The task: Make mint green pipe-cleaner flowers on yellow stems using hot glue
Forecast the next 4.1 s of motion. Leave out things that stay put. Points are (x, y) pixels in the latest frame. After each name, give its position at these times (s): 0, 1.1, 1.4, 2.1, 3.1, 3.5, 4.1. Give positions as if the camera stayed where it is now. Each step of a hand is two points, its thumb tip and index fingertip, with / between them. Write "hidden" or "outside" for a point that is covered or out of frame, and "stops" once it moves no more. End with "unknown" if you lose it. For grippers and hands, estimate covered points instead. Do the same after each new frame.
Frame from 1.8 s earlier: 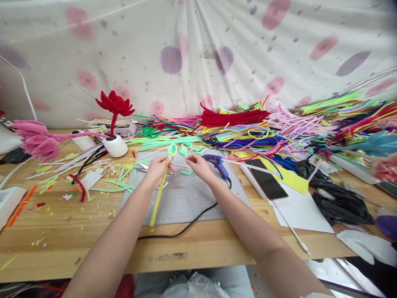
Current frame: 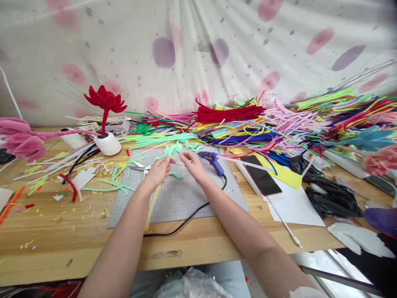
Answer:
mint green flower on yellow stem: (159, 182) (166, 184) (165, 179) (158, 184) (161, 181) (164, 184) (168, 188)
mint green pipe-cleaner petal: (176, 175) (176, 175) (176, 175) (174, 166) (169, 158) (178, 173) (178, 173)
left hand: (173, 156)/(175, 163) (171, 160)/(170, 162) (166, 158)/(170, 157) (170, 167)/(160, 169) (167, 161)/(163, 161) (170, 162)/(165, 163) (169, 161)/(174, 166)
right hand: (181, 155)/(180, 157) (175, 129)/(172, 145) (177, 135)/(172, 143) (178, 171)/(180, 172) (174, 162)/(178, 162) (198, 177)/(200, 180) (205, 160)/(206, 161)

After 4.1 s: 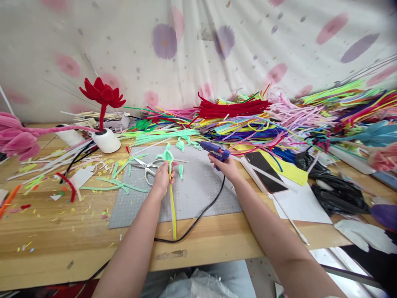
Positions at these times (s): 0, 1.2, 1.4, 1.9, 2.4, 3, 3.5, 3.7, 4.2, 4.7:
mint green pipe-cleaner petal: (181, 171) (181, 171) (181, 171) (181, 171) (181, 171) (181, 171) (181, 171) (181, 171) (181, 171) (175, 161)
left hand: (171, 159)/(176, 164) (168, 161)/(171, 163) (168, 160)/(171, 163) (169, 161)/(171, 164) (167, 161)/(169, 162) stops
right hand: (209, 157)/(209, 158) (211, 161)/(213, 159) (222, 169)/(228, 168) (175, 152)/(171, 150) (172, 153)/(170, 153) (171, 151)/(166, 146) (171, 148)/(171, 150) (170, 148)/(171, 150) (181, 158)/(180, 158) (174, 167)/(181, 163)

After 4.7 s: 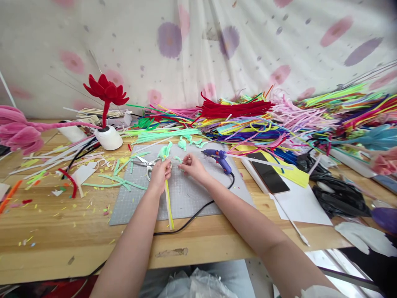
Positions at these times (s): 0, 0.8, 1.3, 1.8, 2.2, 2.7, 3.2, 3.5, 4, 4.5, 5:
blue hot glue gun: (219, 157) (219, 157) (219, 157) (219, 157) (219, 157) (218, 156) (205, 154) stops
mint green pipe-cleaner petal: (177, 160) (173, 166) (171, 165) (174, 159) (185, 169) stops
right hand: (176, 165)/(183, 162) (171, 169)/(175, 172) (172, 169)/(175, 172) (174, 163)/(176, 167) (187, 174)/(190, 172) (215, 163)/(221, 161) (199, 158)/(202, 161) (198, 160)/(200, 159) stops

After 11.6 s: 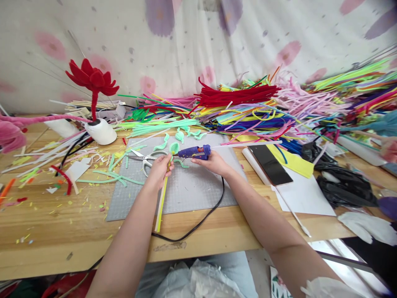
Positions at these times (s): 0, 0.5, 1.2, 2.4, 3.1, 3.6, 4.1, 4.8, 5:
mint green flower on yellow stem: (166, 180) (163, 180) (158, 176) (164, 175) stops
blue hot glue gun: (197, 152) (227, 142) (221, 150) stops
mint green pipe-cleaner petal: (181, 163) (181, 163) (181, 163) (176, 151) (174, 150) stops
left hand: (175, 153)/(171, 159) (169, 153)/(170, 157) (155, 147)/(158, 151) (165, 152)/(163, 154) stops
right hand: (192, 160)/(191, 156) (217, 146)/(218, 151) (218, 166)/(229, 163) (176, 145)/(180, 147) stops

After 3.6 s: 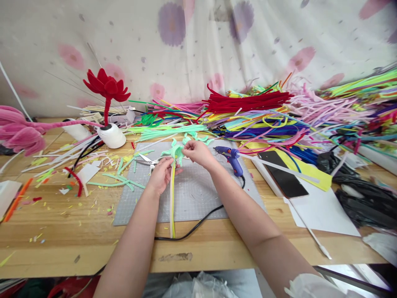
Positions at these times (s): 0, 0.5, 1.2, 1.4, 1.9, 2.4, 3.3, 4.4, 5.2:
left hand: (174, 159)/(173, 161) (174, 160)/(173, 161) (174, 160)/(173, 161) (174, 160)/(173, 161) (174, 159)/(172, 160) (174, 159)/(172, 160) (175, 158)/(177, 159) (174, 158)/(179, 161) (175, 161)/(185, 159)
right hand: (183, 152)/(185, 152) (184, 153)/(187, 154) (184, 154)/(186, 154) (184, 154)/(185, 154) (183, 155)/(185, 157) (181, 154)/(184, 157) (180, 155)/(184, 157) (175, 152)/(170, 141) (186, 139)/(175, 145)

